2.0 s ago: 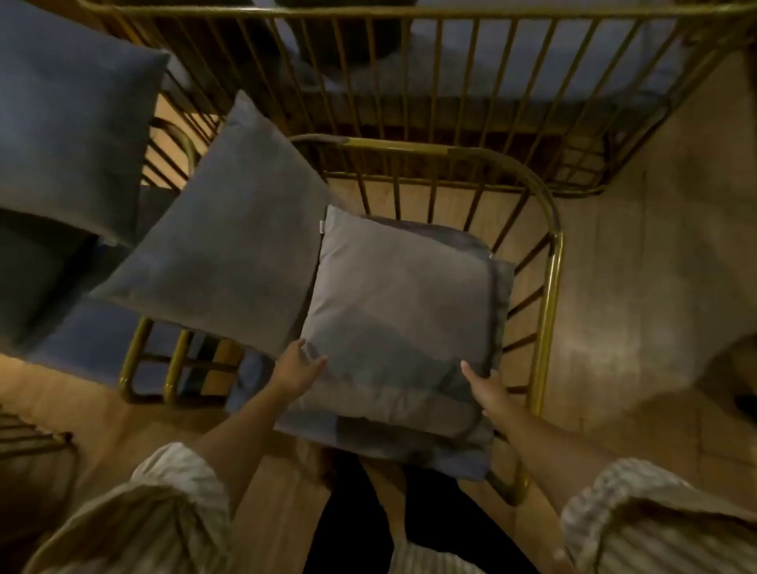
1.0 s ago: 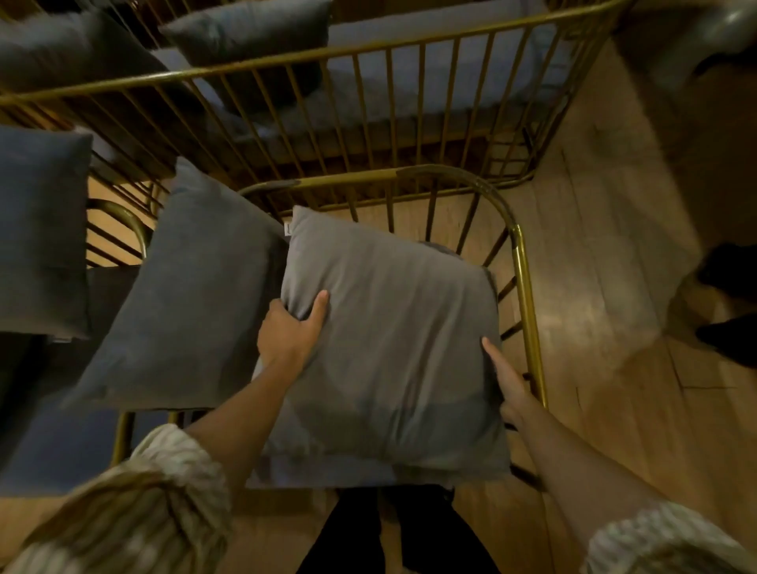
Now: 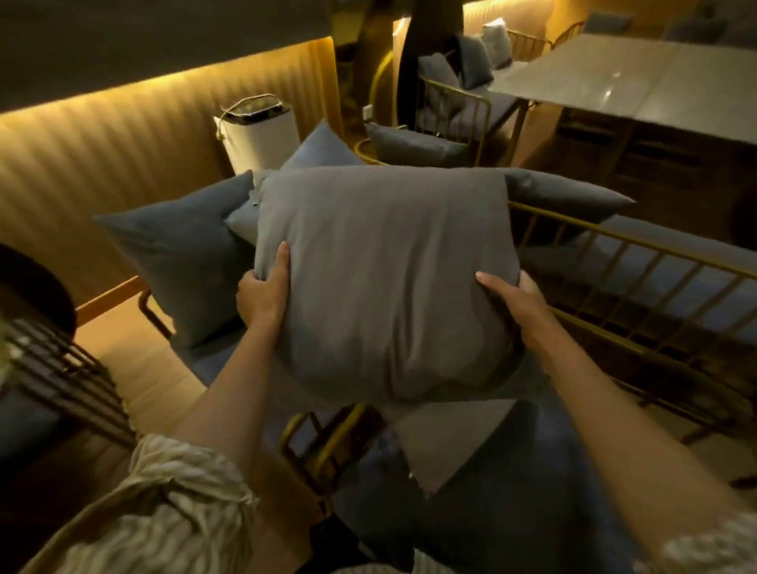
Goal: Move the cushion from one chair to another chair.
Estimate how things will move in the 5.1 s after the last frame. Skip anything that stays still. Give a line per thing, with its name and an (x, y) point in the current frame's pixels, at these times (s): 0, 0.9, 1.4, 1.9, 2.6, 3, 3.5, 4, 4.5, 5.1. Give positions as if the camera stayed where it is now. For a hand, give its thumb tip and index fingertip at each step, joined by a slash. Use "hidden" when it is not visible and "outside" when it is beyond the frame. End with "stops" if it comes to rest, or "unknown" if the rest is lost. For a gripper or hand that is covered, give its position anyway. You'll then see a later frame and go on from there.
grey square cushion: (388, 284) (225, 346) (268, 360) (261, 379) stops
grey square cushion: (444, 432) (444, 432) (444, 432) (444, 432) (429, 315) (440, 331) (450, 344) (504, 423) (500, 482) (494, 495)
left hand: (282, 240)/(271, 269) (171, 356)/(161, 379) (255, 363)/(240, 387) (289, 360)/(283, 367) (448, 329)/(420, 301) (441, 331)/(419, 300) (431, 332)/(419, 302) (455, 382)/(440, 373) (447, 460)/(425, 433) (453, 471)/(415, 443)
right hand: (476, 268)/(493, 264) (272, 310)/(285, 300) (307, 332)/(316, 315) (329, 346)/(340, 341) (445, 376)/(468, 389) (478, 409)/(470, 437) (500, 417)/(476, 418) (594, 478)/(569, 491) (567, 521)/(575, 535) (581, 545)/(577, 564)

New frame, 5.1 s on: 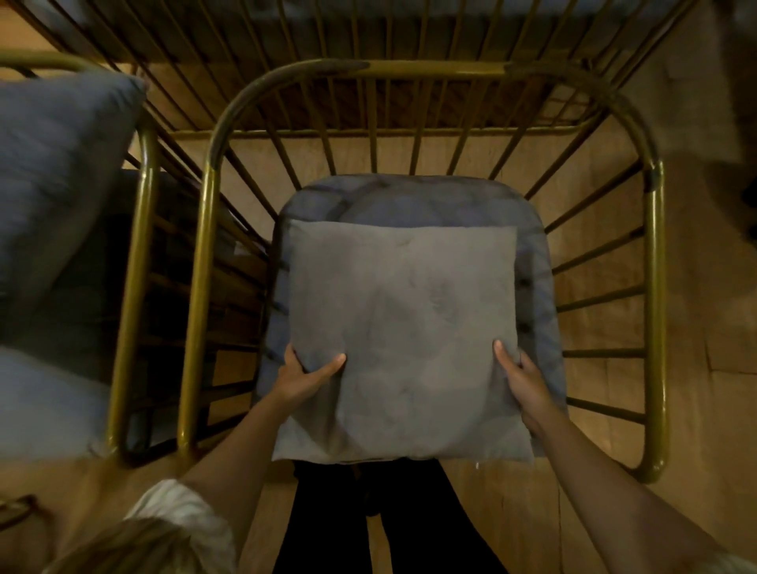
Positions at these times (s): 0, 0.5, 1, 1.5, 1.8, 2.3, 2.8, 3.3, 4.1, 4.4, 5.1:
grey square cushion: (57, 178) (57, 178) (57, 178) (75, 223) (96, 227) (57, 236) (255, 155) (426, 66) (412, 149) (422, 148) (422, 148)
left hand: (346, 354)/(298, 340) (179, 336)/(174, 324) outside outside outside outside outside outside (302, 135)/(270, 118) (201, 178)/(182, 174) outside
right hand: (498, 342)/(497, 346) (401, 292)/(418, 270) outside/(80, 199) outside/(90, 177) outside/(101, 174) outside/(87, 179) (248, 79)/(341, 68) outside (529, 119)/(545, 143) (375, 178)/(382, 187) (50, 300)/(61, 305)

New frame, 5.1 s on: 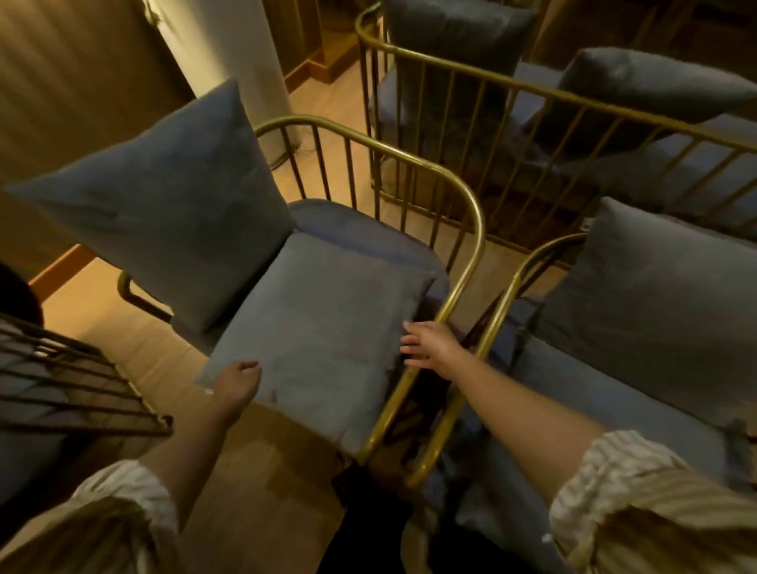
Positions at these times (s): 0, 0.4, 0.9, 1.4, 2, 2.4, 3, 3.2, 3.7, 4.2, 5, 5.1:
grey square cushion: (325, 337) (315, 333) (310, 329) (349, 297) (595, 443) (616, 492) (629, 457) stops
grey square cushion: (172, 207) (172, 207) (172, 207) (172, 207) (172, 207) (172, 207) (172, 207) (172, 207) (176, 197) (202, 223) (299, 293) (302, 299)
left hand: (258, 369)/(255, 367) (243, 337)/(230, 335) (259, 287)/(244, 308) (270, 243)/(261, 260) (503, 377)/(494, 385) (534, 488)/(503, 413) (305, 324)/(300, 304) (218, 255)/(219, 242) (160, 164)/(141, 135) (128, 157)/(132, 162) (244, 248)/(242, 246) (249, 260)/(244, 254)
right hand: (403, 326)/(405, 331) (366, 334)/(386, 344) (358, 304)/(388, 328) (416, 293)/(448, 300) (736, 505)/(748, 500) (656, 553)/(744, 551) (514, 409)/(516, 391) (380, 337)/(379, 324) (260, 279)/(299, 293) (286, 251)/(261, 246) (359, 281)/(381, 298) (360, 286)/(379, 303)

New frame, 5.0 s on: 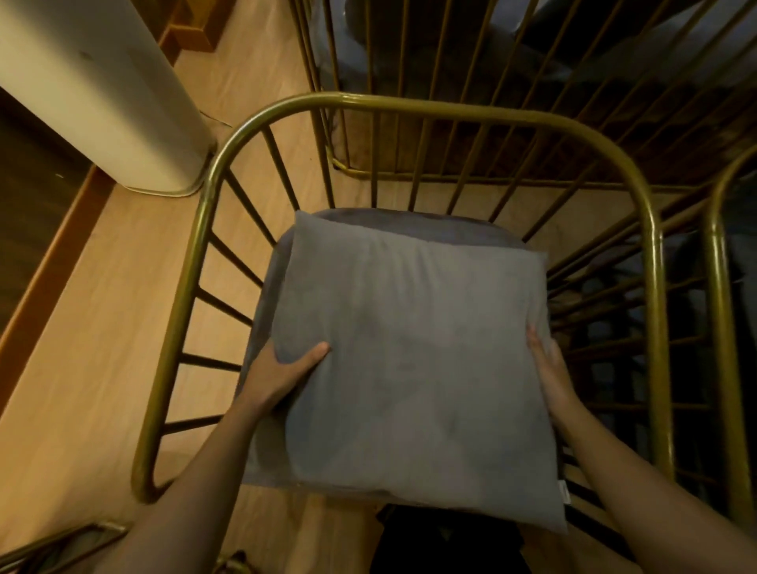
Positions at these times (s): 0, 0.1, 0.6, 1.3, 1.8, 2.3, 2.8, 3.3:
grey square cushion: (694, 344) (694, 344) (694, 344) (694, 344) outside outside (648, 103) (462, 72)
left hand: (332, 346)/(297, 333) (338, 355)/(299, 340) (340, 367)/(285, 364) outside outside outside outside/(395, 98) (340, 19)/(306, 76)
right hand: (529, 322)/(525, 322) (519, 326)/(515, 328) (521, 347)/(537, 343) outside outside outside outside (626, 20)/(596, 82)

